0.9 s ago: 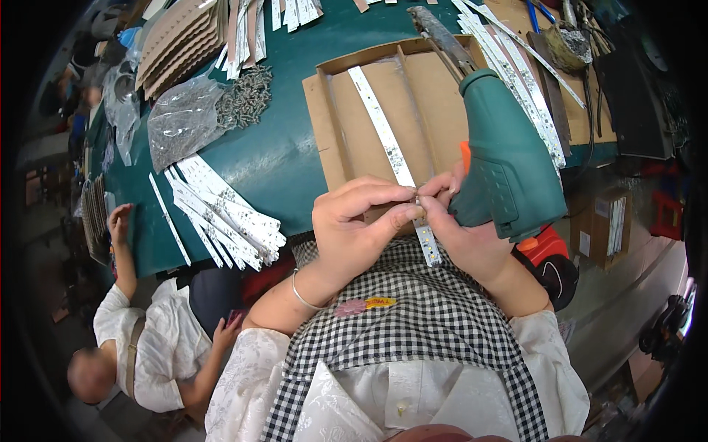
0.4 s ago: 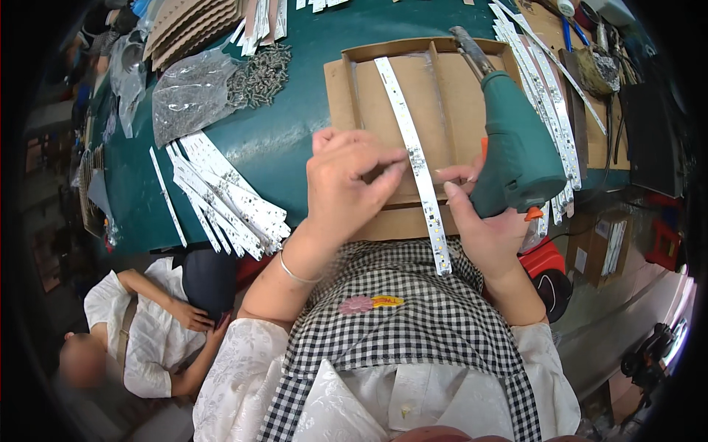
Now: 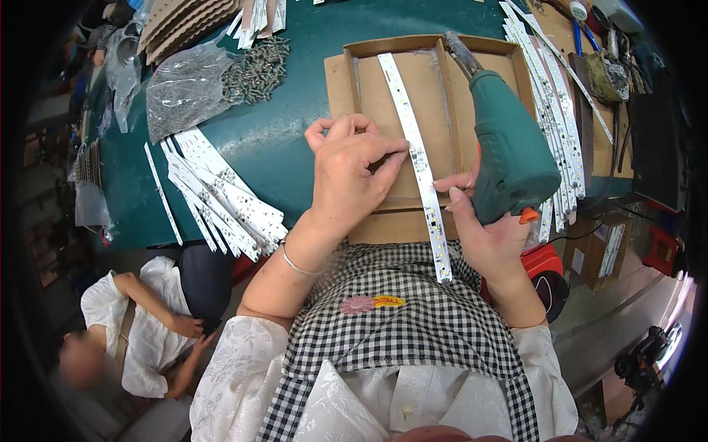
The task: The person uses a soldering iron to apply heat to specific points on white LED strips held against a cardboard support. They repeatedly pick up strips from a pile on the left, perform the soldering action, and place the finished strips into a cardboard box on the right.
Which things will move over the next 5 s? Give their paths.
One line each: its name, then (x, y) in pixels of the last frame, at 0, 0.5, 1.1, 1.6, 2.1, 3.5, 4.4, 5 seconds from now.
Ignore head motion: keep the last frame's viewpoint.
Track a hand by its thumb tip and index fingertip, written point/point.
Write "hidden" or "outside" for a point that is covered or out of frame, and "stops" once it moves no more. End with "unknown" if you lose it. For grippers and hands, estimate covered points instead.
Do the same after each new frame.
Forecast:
green soldering gun: (504, 135) (489, 134) (542, 207) (540, 207) (541, 212) (646, 289) (645, 126) (640, 250)
white LED strip: (419, 161) (421, 165) (425, 163) (425, 163) (425, 163) (421, 162) (218, 188) hidden
left hand: (397, 156)/(402, 147) (399, 159)/(405, 151) (402, 159)/(404, 154) (401, 159)/(404, 153) (402, 158)/(404, 153) (427, 241)/(456, 232) (255, 220)/(260, 206) (257, 182)/(265, 166)
right hand: (454, 193)/(464, 166) (455, 190)/(459, 160) (514, 270)/(536, 210) (511, 276)/(528, 218) (514, 278)/(531, 219) (599, 248)/(629, 249) (617, 141)/(629, 134) (572, 252)/(615, 238)

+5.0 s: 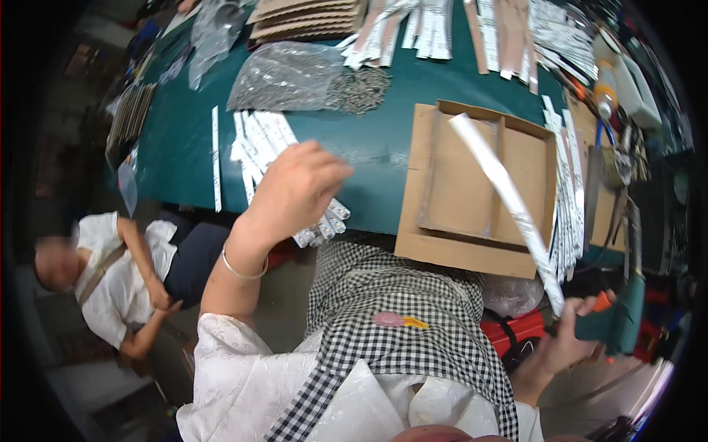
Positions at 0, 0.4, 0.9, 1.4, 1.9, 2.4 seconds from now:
green soldering gun: (627, 301) (544, 275) (517, 243) (545, 263) (561, 258) (562, 253)
white LED strip: (513, 201) (468, 203) (461, 204) (480, 206) stops
left hand: (333, 179)/(349, 168) (375, 102)/(378, 95) (364, 107)/(368, 101) (381, 113)/(383, 102) (389, 91)/(388, 80) (388, 86)/(387, 80)
right hand: (571, 303)/(607, 293) (479, 300)/(510, 275) (466, 275)/(494, 244) (494, 275)/(504, 273) (506, 276)/(538, 252) (510, 270)/(533, 256)

